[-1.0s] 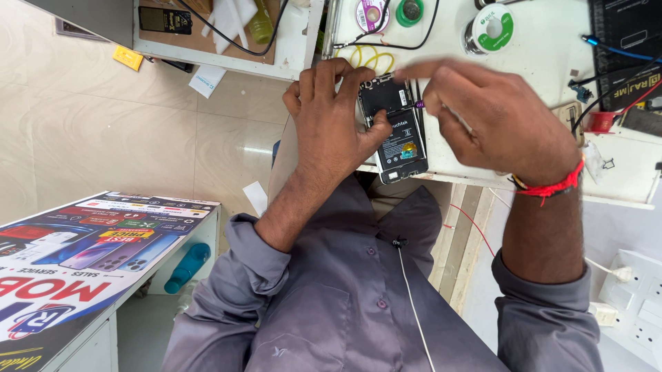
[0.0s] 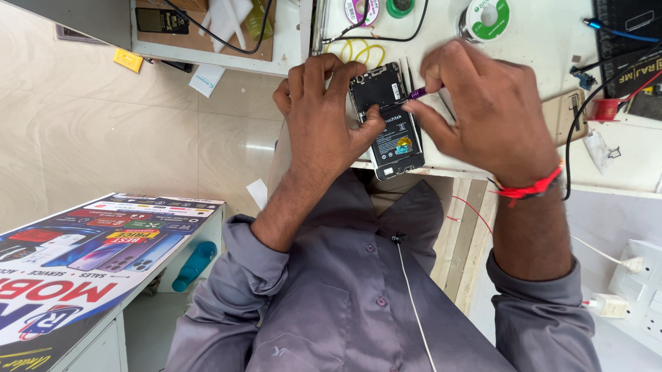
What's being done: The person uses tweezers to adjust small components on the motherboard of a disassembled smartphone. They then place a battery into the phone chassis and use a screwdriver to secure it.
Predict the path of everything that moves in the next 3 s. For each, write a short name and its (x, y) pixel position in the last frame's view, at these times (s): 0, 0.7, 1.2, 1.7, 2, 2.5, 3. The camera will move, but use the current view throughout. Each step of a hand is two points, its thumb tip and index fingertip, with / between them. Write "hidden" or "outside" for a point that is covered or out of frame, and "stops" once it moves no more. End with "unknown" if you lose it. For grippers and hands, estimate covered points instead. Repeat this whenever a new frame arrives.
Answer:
purple precision screwdriver: (418, 93) (418, 94) (579, 156) (557, 157) (561, 157) (523, 142) (447, 117)
right hand: (409, 101)/(439, 86) (393, 100)/(416, 88) (575, 145)/(618, 159) (553, 147)/(581, 160) (562, 148)/(586, 163) (510, 132)/(555, 142) (437, 113)/(475, 113)

